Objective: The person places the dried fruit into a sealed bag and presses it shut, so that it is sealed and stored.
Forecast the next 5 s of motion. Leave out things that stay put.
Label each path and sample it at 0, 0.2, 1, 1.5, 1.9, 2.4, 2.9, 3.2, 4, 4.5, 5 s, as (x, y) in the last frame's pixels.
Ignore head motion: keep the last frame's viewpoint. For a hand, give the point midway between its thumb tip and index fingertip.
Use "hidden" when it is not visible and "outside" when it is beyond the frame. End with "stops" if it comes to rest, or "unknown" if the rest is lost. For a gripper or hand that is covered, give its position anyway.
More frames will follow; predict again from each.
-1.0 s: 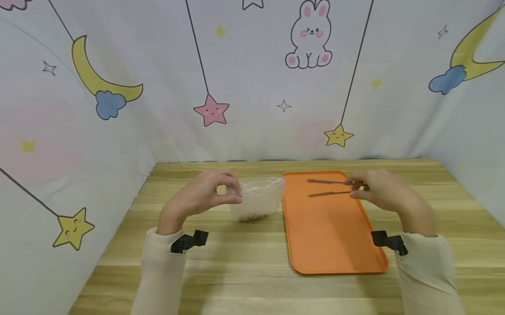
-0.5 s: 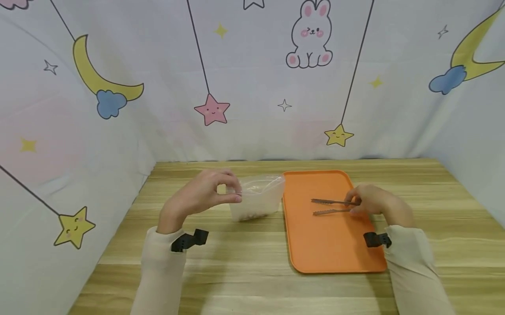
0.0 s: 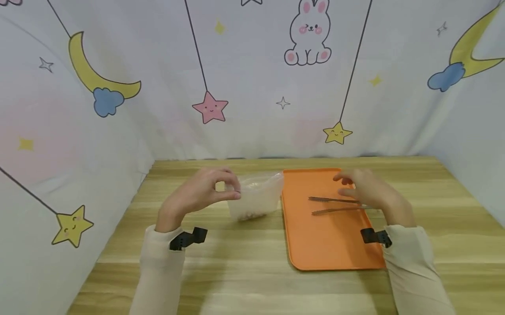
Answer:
translucent zip bag with dried fruit: (255, 197) (254, 197) (264, 205) (261, 214) (267, 215) (270, 217) (272, 219) (266, 222) (276, 228) (276, 226) (285, 223)
left hand: (236, 196) (235, 195) (245, 190) (254, 196) (260, 198) (261, 204) (262, 206) (258, 202) (271, 208) (263, 208) (251, 215)
right hand: (330, 186) (316, 175) (285, 182) (273, 194) (272, 197) (268, 201) (272, 206) (276, 206) (281, 206) (283, 209) (308, 205)

